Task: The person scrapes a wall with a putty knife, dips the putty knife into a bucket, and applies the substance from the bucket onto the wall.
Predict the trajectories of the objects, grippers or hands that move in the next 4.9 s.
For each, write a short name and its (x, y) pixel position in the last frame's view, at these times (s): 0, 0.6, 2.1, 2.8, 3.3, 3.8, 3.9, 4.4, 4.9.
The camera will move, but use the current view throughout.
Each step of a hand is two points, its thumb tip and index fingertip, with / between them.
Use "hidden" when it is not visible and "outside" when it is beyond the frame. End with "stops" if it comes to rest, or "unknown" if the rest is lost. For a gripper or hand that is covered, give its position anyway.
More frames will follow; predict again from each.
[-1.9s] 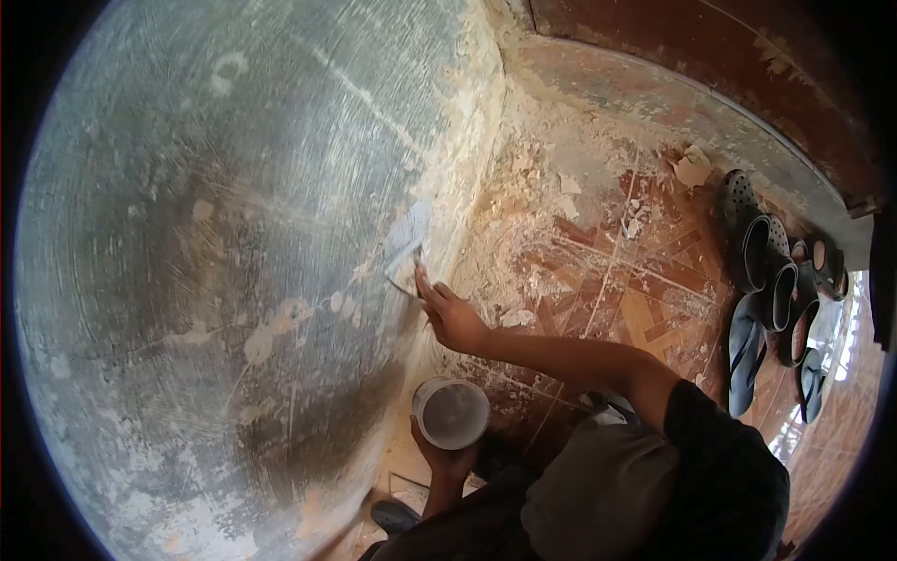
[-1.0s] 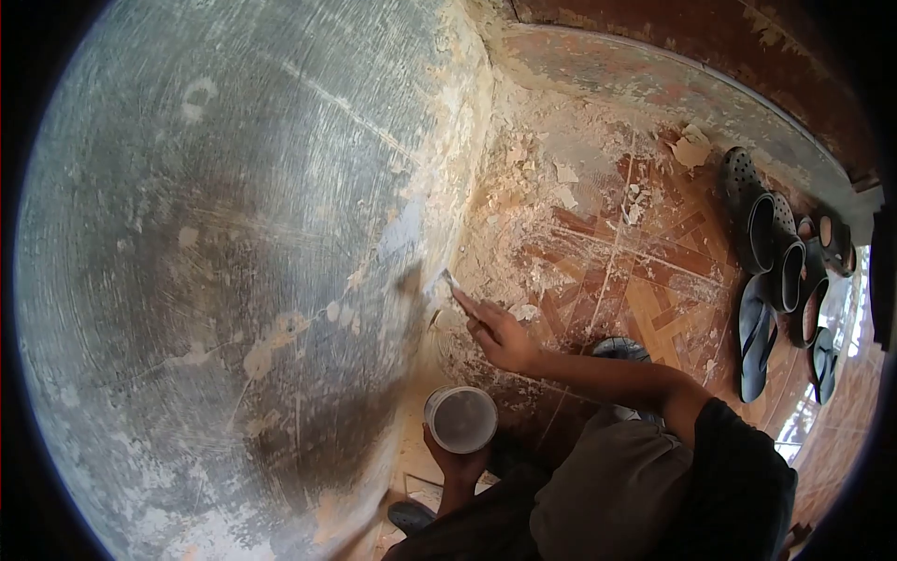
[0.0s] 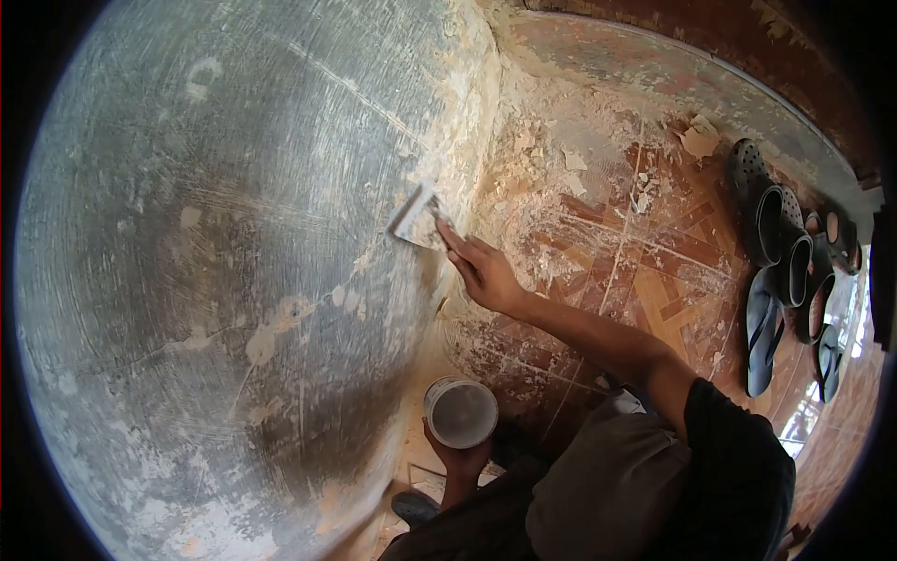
putty knife with wooden handle: (430, 227) (438, 273) (430, 255) (458, 285) (477, 287) (388, 222) (381, 211) (417, 223) (395, 137)
small white plastic bucket: (460, 411) (454, 413) (463, 415) (461, 418) (474, 420) (448, 428) (446, 426) (450, 419) (438, 423)
left hand: (474, 418)/(455, 391) (474, 415)/(452, 393) (476, 415)/(455, 393) (459, 422)/(460, 396) (434, 421)/(461, 400) (412, 438)/(434, 410) (414, 438)/(437, 407) (423, 423)/(437, 402) (467, 428)/(434, 406)
right hand: (451, 257)/(441, 219) (464, 299)/(451, 265) (440, 280)/(438, 243) (489, 282)/(501, 325) (500, 304)/(513, 286) (394, 226)/(434, 193) (386, 210)/(420, 178) (433, 220)/(458, 195) (408, 132)/(429, 108)

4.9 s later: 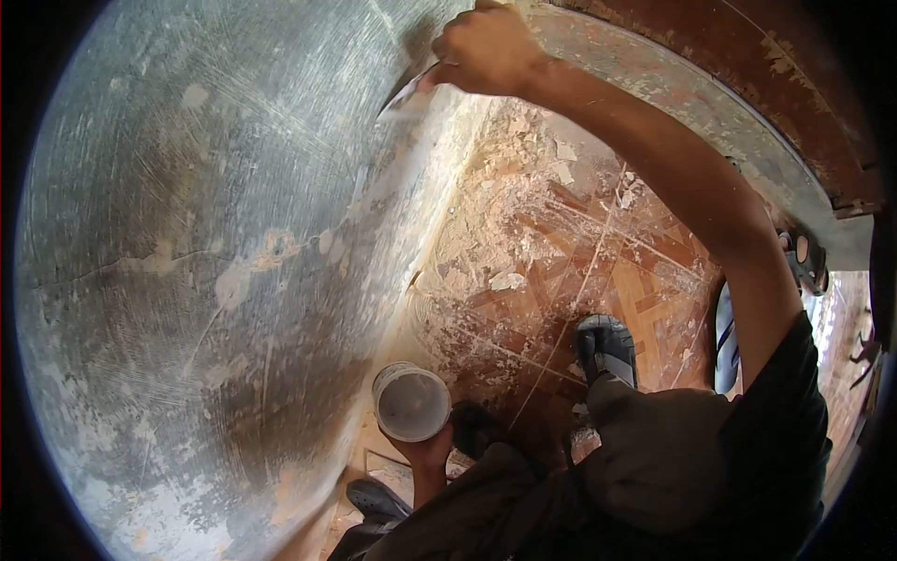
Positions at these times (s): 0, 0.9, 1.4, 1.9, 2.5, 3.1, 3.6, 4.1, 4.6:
putty knife with wooden handle: (416, 84) (409, 199) (428, 150) (436, 136) (392, 185) (470, 343) (433, 380) (426, 371) (420, 380)
small white plastic bucket: (411, 401) (422, 400) (427, 399) (425, 398) (436, 395) (413, 381) (420, 379) (423, 380) (415, 383)
left hand: (444, 408)/(406, 384) (425, 405)/(412, 379) (409, 402)/(419, 379) (439, 403)/(418, 379) (401, 400)/(424, 376) (365, 395)/(393, 360) (375, 394)/(402, 362) (379, 393)/(407, 362) (374, 398)/(399, 363)
right hand: (431, 81)/(456, 64) (420, 197)/(438, 180) (440, 144)/(448, 137) (440, 130)/(455, 129) (405, 178)/(413, 170) (513, 354)/(493, 336) (499, 402)/(450, 373) (456, 392)/(441, 376) (457, 392)/(456, 382)

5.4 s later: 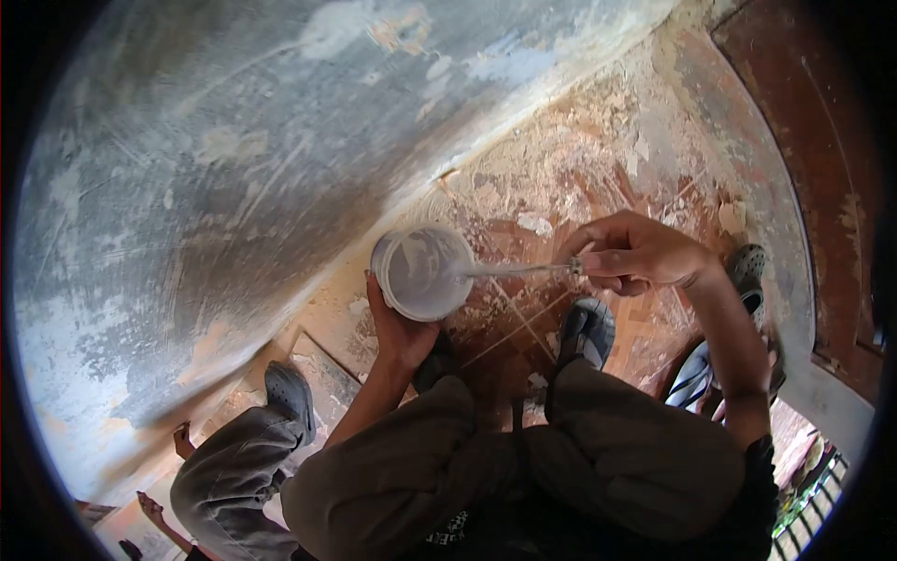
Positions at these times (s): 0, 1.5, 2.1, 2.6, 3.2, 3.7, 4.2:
putty knife with wooden handle: (533, 268) (573, 50) (517, 55) (600, 45) (543, 26) (506, 78) (607, 27)
right hand: (585, 266)/(561, 269) (595, 58)/(608, 64) (530, 71)/(559, 67) (613, 55)/(630, 63) (563, 26)/(576, 24) (539, 103)/(536, 96) (619, 38)/(641, 58)

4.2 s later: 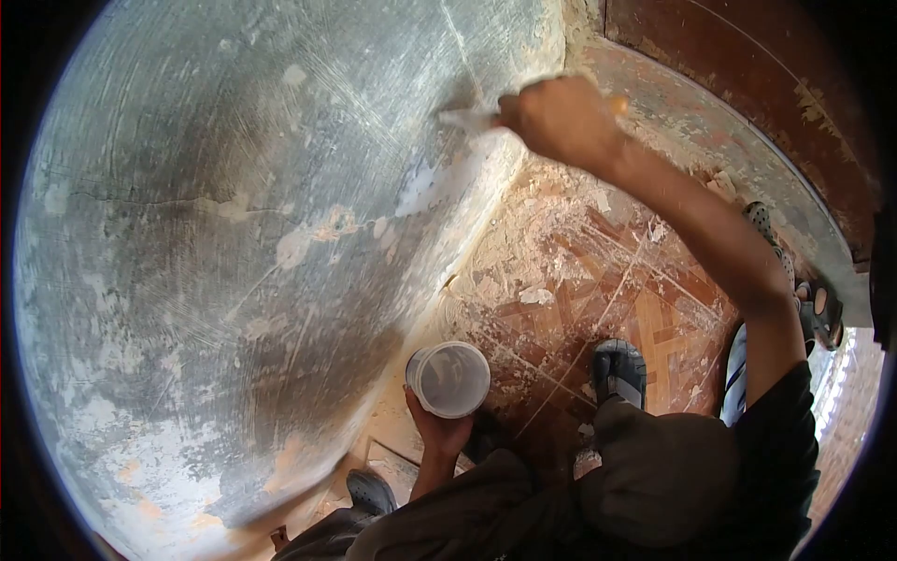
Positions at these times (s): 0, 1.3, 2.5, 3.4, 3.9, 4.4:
putty knife with wooden handle: (485, 121) (470, 101) (425, 204) (441, 178) (471, 177) (400, 184)
right hand: (496, 125)/(527, 127) (506, 97)/(497, 98) (464, 207)/(464, 205) (479, 171)/(467, 177) (505, 169)/(515, 173) (409, 177)/(430, 156)

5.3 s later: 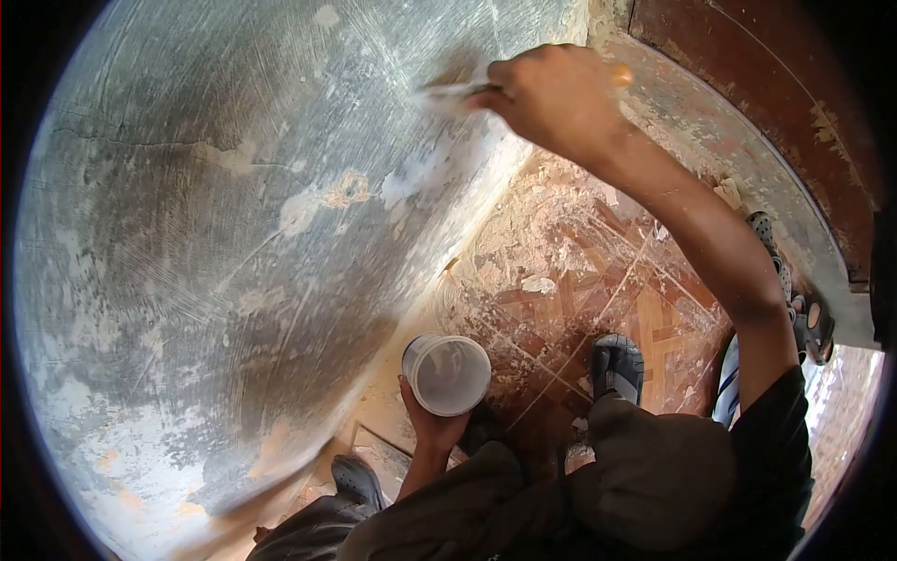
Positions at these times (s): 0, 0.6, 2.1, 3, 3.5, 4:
putty knife with wooden handle: (469, 94) (437, 239) (411, 249) (375, 226) (467, 265) (387, 231)
small white plastic bucket: (447, 374) (451, 376) (473, 386) (473, 388) (480, 386) (481, 385)
left hand: (402, 374)/(436, 353) (409, 373)/(442, 353) (444, 376)/(471, 366) (431, 383)/(468, 369) (447, 374)/(481, 363) (441, 376)/(478, 364)
right hand: (471, 103)/(507, 97) (449, 226)/(447, 263) (407, 252)/(429, 281) (367, 229)/(382, 277) (468, 267)/(484, 310) (384, 221)/(394, 264)

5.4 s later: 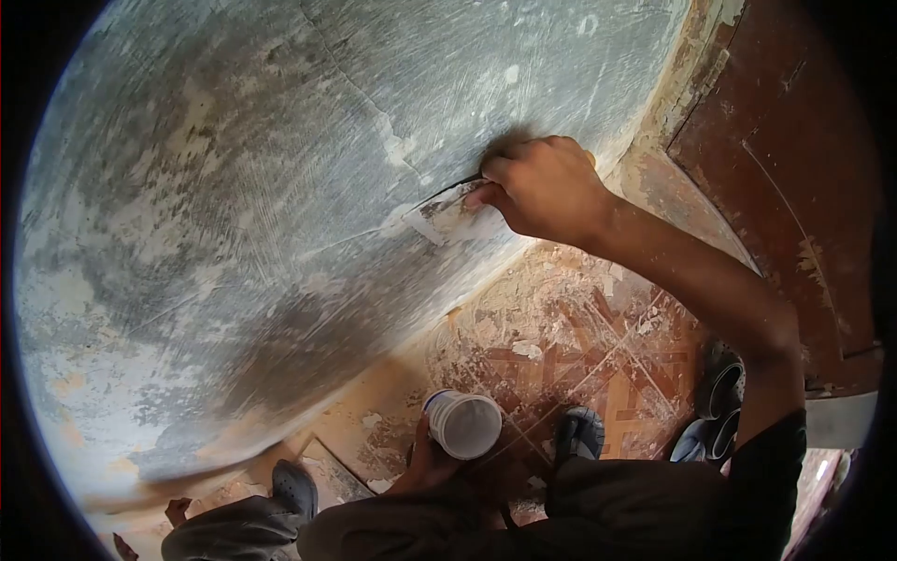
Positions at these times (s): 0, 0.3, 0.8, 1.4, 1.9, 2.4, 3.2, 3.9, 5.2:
putty knife with wooden handle: (460, 205) (511, 176) (450, 212) (451, 243) (525, 205) (539, 164) (534, 209) (573, 198) (537, 266)
right hand: (479, 197)/(504, 185) (530, 177)/(550, 180) (468, 215)/(503, 198) (468, 248)/(495, 229) (542, 212)/(567, 220) (544, 167)/(559, 152) (543, 221)/(567, 225) (577, 207)/(597, 224) (546, 279)/(574, 290)

